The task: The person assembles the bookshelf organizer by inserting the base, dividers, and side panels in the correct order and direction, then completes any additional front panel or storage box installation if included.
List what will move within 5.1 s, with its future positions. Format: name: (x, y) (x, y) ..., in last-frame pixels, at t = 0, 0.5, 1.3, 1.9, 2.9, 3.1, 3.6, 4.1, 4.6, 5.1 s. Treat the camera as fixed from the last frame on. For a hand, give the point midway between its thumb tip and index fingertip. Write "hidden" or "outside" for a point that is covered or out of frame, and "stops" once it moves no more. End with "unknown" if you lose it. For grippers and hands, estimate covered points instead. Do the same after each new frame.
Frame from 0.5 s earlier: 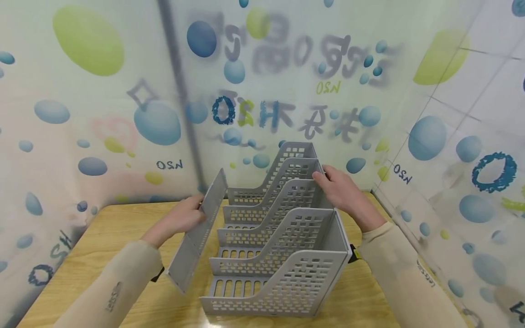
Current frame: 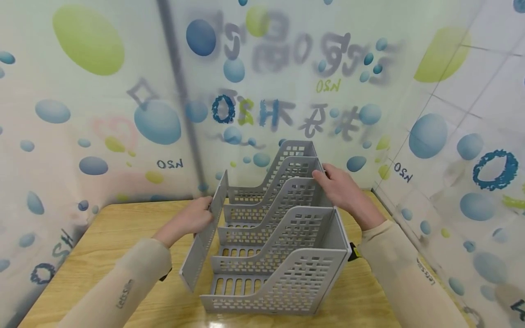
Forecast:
gray slotted file organizer: (276, 241) (277, 240) (277, 240) (278, 241) (277, 241) (277, 241) (277, 240) (276, 241) (265, 237) (256, 231)
long gray front panel: (207, 231) (210, 232) (212, 233) (212, 235) (214, 242) (214, 242) (214, 244) (214, 246) (204, 259) (205, 279)
left hand: (209, 212) (211, 213) (212, 214) (220, 197) (223, 207) (223, 207) (221, 209) (215, 212) (195, 228) (197, 249)
right hand: (312, 176) (311, 176) (311, 176) (310, 175) (310, 174) (310, 174) (309, 174) (313, 184) (318, 193) (326, 182)

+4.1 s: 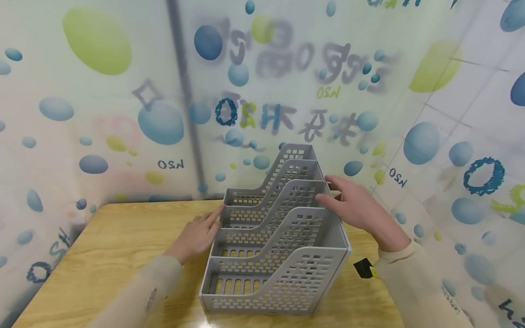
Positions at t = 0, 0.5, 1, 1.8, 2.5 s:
gray slotted file organizer: (276, 241) (266, 236) (257, 231) (257, 224) (251, 211)
long gray front panel: (214, 246) (205, 258) (206, 278) (233, 284) (254, 266)
left hand: (216, 213) (196, 227) (198, 248) (202, 240) (210, 246)
right hand: (314, 185) (319, 194) (326, 184) (301, 234) (296, 214)

